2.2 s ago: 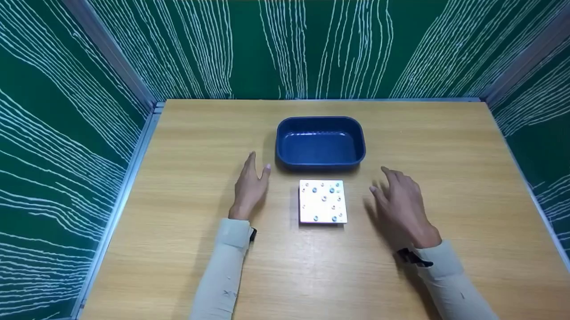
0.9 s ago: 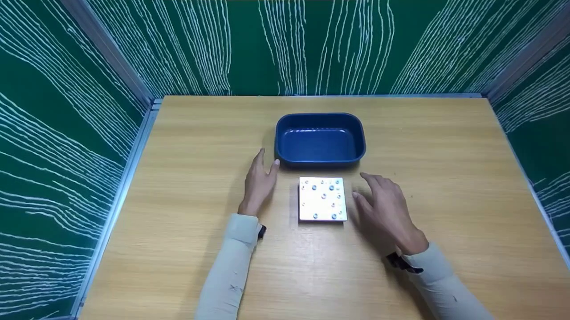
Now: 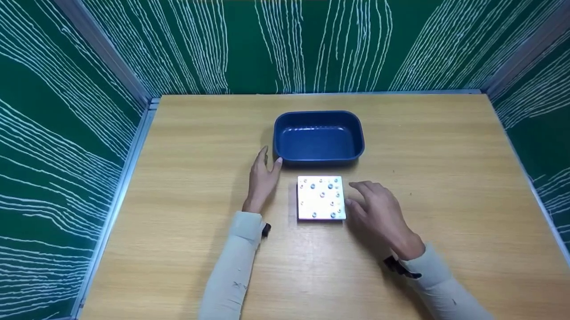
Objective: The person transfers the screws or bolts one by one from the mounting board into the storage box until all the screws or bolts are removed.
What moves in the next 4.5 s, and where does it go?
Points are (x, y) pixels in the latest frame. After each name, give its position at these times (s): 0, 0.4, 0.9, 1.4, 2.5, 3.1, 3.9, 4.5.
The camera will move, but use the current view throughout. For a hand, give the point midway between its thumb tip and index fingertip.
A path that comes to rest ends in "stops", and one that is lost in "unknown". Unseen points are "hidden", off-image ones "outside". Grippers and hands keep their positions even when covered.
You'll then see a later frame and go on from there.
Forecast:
right hand: (360, 191) (355, 199) (351, 205) (349, 209) (348, 213) (349, 212) (351, 209) (347, 206)

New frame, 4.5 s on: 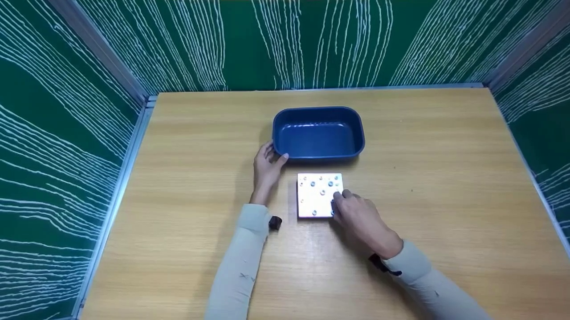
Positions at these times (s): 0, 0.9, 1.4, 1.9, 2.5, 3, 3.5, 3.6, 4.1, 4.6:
right hand: (348, 203) (349, 205) (345, 205) (348, 206) (346, 206) (347, 203) (344, 200) (344, 198) (344, 190) (346, 178)

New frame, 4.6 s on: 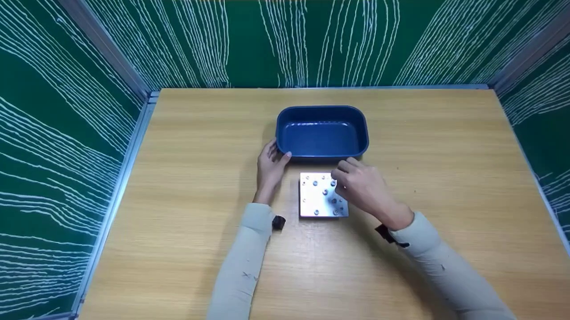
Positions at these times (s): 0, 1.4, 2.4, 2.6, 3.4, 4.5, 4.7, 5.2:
right hand: (350, 177) (359, 144) (362, 140) (362, 140) (362, 141) (360, 138) stops

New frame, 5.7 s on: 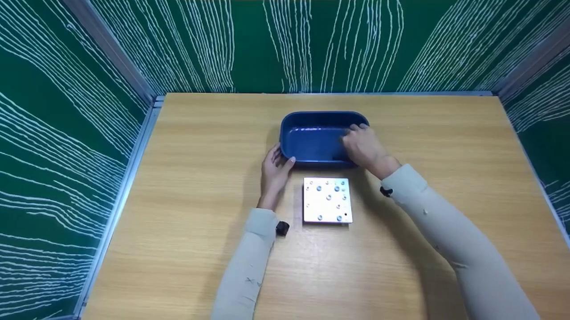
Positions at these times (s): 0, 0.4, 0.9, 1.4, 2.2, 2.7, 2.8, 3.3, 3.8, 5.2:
right hand: (357, 140) (352, 144) (352, 150) (352, 160) (357, 179) (355, 188) (355, 189) (354, 195) stops

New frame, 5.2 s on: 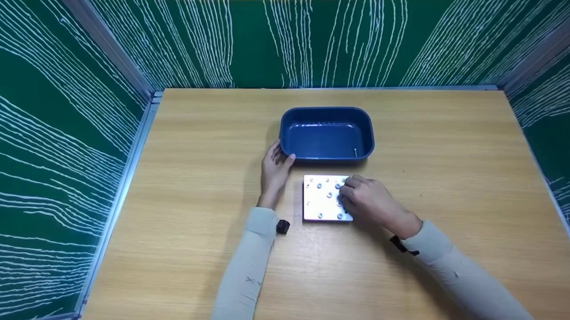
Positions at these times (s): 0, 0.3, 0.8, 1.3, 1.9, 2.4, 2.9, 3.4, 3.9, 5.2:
small silver screw: (343, 196) (344, 194) (347, 191) (349, 189) (354, 174) (360, 161) (361, 156) (359, 151) (359, 143) (355, 138)
right hand: (351, 194) (352, 194) (355, 192) (361, 185) (366, 173) (371, 159) (370, 152) (372, 147) (370, 138) (365, 134)

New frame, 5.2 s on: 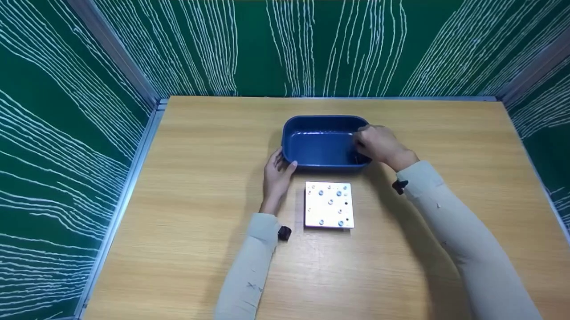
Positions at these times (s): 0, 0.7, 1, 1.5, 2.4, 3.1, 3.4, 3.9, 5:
right hand: (366, 143) (364, 146) (365, 146) (364, 146) (365, 146) (362, 143) (359, 146) (362, 151) (356, 172)

